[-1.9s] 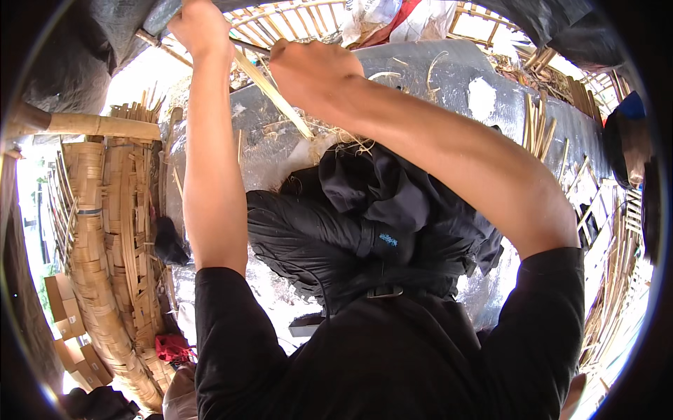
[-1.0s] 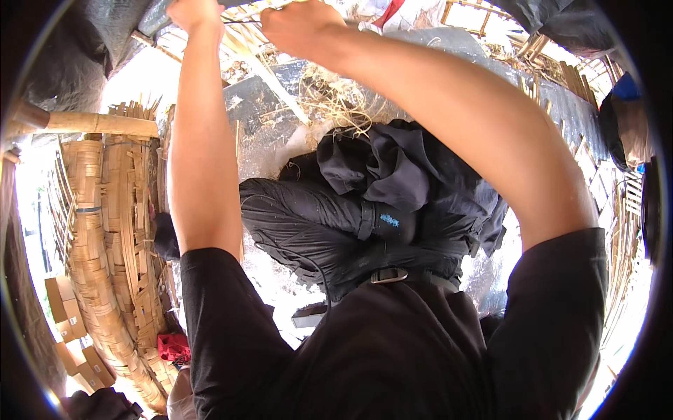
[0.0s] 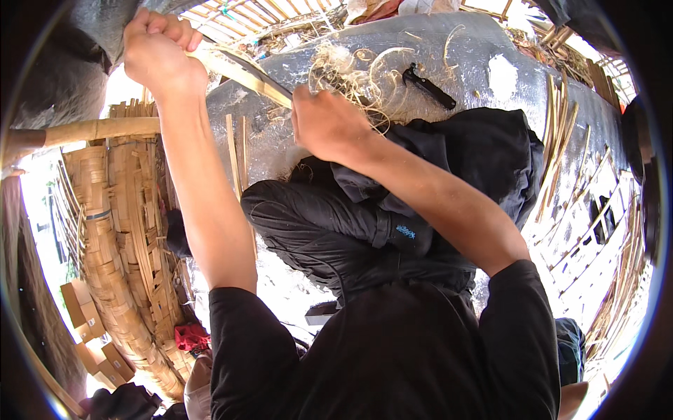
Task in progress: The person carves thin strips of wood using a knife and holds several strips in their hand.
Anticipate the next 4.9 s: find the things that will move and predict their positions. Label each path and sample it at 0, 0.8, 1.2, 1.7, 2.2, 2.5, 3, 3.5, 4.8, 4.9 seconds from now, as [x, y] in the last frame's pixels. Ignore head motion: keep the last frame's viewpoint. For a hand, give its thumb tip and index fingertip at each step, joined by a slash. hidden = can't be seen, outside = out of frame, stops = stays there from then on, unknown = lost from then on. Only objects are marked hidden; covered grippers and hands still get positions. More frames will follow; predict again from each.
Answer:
bundle of bamboo strips: [237, 72] [223, 93] [221, 93] [227, 106] [223, 94] [226, 100] [229, 95] [221, 105] [248, 87] [249, 80]
long carving knife: [282, 90] [287, 105] [282, 107] [311, 122] [297, 110] [325, 124] [334, 131] [331, 129] [315, 77] [326, 110]
thin bamboo offcut: hidden [231, 73] [234, 72] [235, 90] [233, 73] [239, 82] [241, 85] [268, 70] stops
left hand: [148, 8]/[151, 33] [130, 46]/[135, 73] [134, 45]/[139, 74] [127, 63]/[131, 94] [125, 67]/[131, 95] [119, 77]/[122, 97] [130, 66]/[131, 90] [71, 120]/[106, 81] [146, 48]/[181, 52] [141, 40]/[181, 49]
right hand: [295, 111]/[308, 105] [302, 125]/[314, 122] [309, 130]/[321, 130] [325, 136]/[333, 133] [321, 138]/[329, 130] [342, 144]/[348, 140] [348, 151]/[355, 148] [348, 157]/[357, 153] [322, 96]/[336, 108] [338, 129]/[351, 132]

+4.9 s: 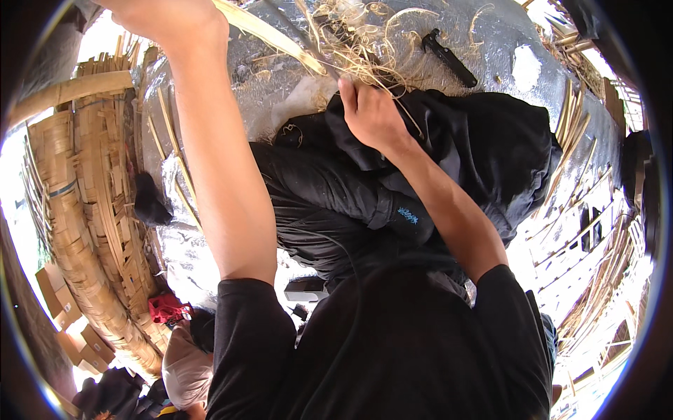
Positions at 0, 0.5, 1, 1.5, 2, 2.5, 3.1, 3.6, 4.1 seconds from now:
bundle of bamboo strips: [238, 17] [218, 47] [241, 50] [219, 49] [208, 60] [174, 91] [167, 116] [166, 129] [130, 172]
long carving knife: [327, 67] [337, 80] [337, 67] [337, 48] [366, 91] [396, 75] [348, 80] [367, 67] [426, 74]
right hand: [341, 91]/[355, 95] [352, 96]/[373, 109] [332, 53]/[341, 46] [350, 77]/[369, 73] [381, 92]/[386, 124] [392, 96]/[400, 111] [369, 110]/[386, 117] [385, 99]/[397, 104] [460, 97]/[479, 101]

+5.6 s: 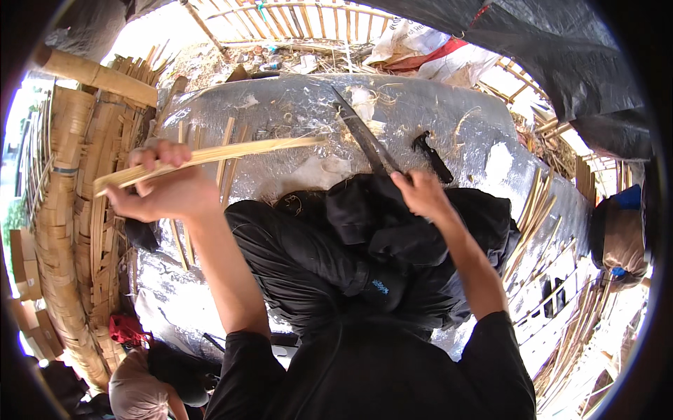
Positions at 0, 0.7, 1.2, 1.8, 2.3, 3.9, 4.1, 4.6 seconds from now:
bundle of bamboo strips: [205, 155] [246, 116] [199, 146] [226, 143] [230, 145] [279, 115] [291, 112] [249, 131]
long carving knife: [381, 152] [365, 143] [368, 150] [352, 140] [344, 168] [344, 161] [352, 182] [350, 175]
left hand: [106, 187]/[150, 169] [123, 159]/[187, 118] [92, 201]/[139, 162] [128, 167]/[176, 134] [124, 172]/[174, 146] [168, 79]/[232, 90] [166, 76]/[230, 88] [131, 130]/[191, 106]
right hand: [394, 178]/[404, 184] [363, 158]/[374, 172] [375, 177]/[387, 176] [349, 174]/[361, 179] [346, 182]/[351, 183] [355, 196]/[369, 209] [358, 203]/[366, 217] [363, 203]/[376, 217]

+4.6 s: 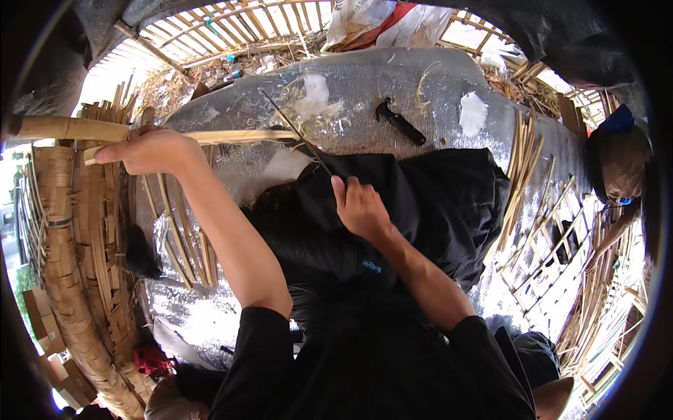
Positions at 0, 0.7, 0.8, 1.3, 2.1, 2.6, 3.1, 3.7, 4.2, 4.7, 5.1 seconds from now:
bundle of bamboo strips: [200, 138] [199, 133] [189, 152] [187, 181] [181, 158] [187, 117] [202, 132] [186, 121] [194, 100] [216, 91] [236, 83]
long carving knife: [319, 157] [334, 155] [335, 137] [334, 172] [355, 174] [356, 175] [353, 174] [352, 171] [355, 146] [335, 127] [329, 107]
dark flat machete blade: [294, 144] [294, 144] [294, 144] [294, 144] [294, 144] [294, 144] [294, 144] [311, 128] [324, 120] stops
left hand: [97, 163]/[145, 129] [94, 160]/[141, 132] [75, 207]/[117, 170] [89, 218]/[124, 185] [77, 189]/[127, 156] [84, 154]/[135, 115] [93, 122]/[141, 109] [78, 165]/[129, 126] [79, 156]/[130, 117] [108, 128]/[167, 90] [126, 107]/[189, 79]
right hand: [338, 183]/[355, 194] [343, 178]/[349, 170] [341, 171]/[351, 161] [339, 204]/[359, 208] [356, 207]/[372, 212] [356, 210]/[368, 210] [358, 211]/[362, 209] [355, 208]/[362, 207] [351, 181]/[366, 183] [342, 154]/[348, 167] [342, 128]/[349, 154]

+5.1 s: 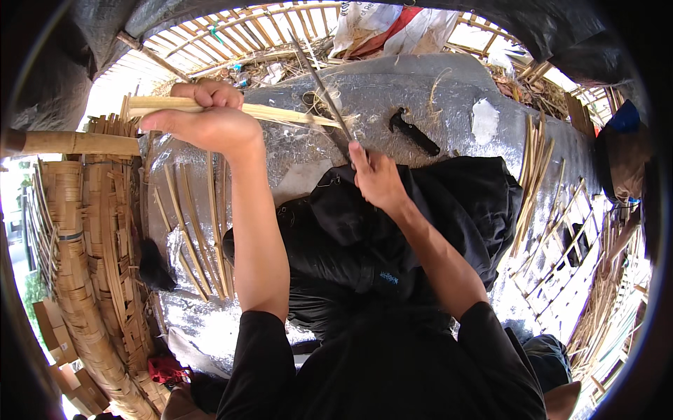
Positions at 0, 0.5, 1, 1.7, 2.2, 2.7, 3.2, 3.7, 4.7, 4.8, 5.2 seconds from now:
bundle of bamboo strips: [247, 109] [261, 93] [255, 89] [227, 115] [209, 154] [215, 180] [222, 184] [221, 185] [214, 195] [212, 194] [207, 202]
long carving knife: [341, 123] [347, 124] [359, 102] [339, 162] [337, 105] [342, 143] [320, 176] [327, 174] [320, 172] [333, 178] [335, 164]
left hand: [134, 140]/[197, 106] [137, 110]/[212, 78] [131, 78]/[203, 65] [117, 133]/[173, 109] [105, 218]/[136, 181] [133, 250]/[154, 220] [141, 253]/[160, 226] [146, 257]/[161, 228] [143, 264]/[158, 236] [139, 263]/[156, 235] [141, 271]/[157, 244]
right hand: [355, 145]/[362, 169] [358, 144]/[365, 168] [363, 123]/[362, 150] [350, 186]/[365, 193] [349, 129]/[357, 148] [347, 162]/[356, 157] [343, 177]/[365, 178] [344, 180]/[367, 177] [337, 181]/[362, 185] [345, 183]/[369, 187] [344, 183]/[366, 190]

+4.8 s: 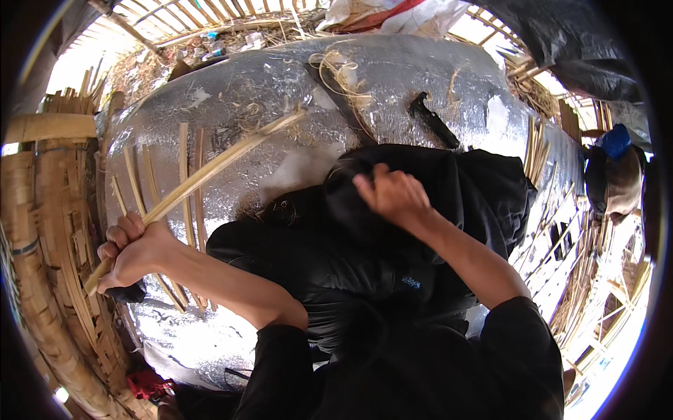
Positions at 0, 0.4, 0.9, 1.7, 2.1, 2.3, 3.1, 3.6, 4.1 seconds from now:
bundle of bamboo strips: [189, 186] [183, 199] [186, 192] [190, 209] [194, 209] [191, 213] [188, 199] [184, 206] [155, 211]
long carving knife: [347, 167] [349, 149] [305, 188] [286, 180] [314, 169] [293, 182] [331, 158] [322, 162] [319, 146]
left hand: [102, 292]/[118, 251] [107, 303]/[121, 264] [101, 306]/[116, 259] [117, 341]/[130, 265] [120, 345]/[134, 269] [127, 356]/[136, 280] [107, 335]/[120, 266] [108, 326]/[124, 264] [86, 370]/[93, 312]
right hand: [364, 174]/[387, 179] [362, 174]/[382, 182] [328, 202]/[351, 199] [312, 185]/[338, 190] [321, 176]/[341, 181] [309, 199]/[329, 195] [338, 172]/[352, 183] [333, 176]/[350, 187] [340, 172]/[352, 180]

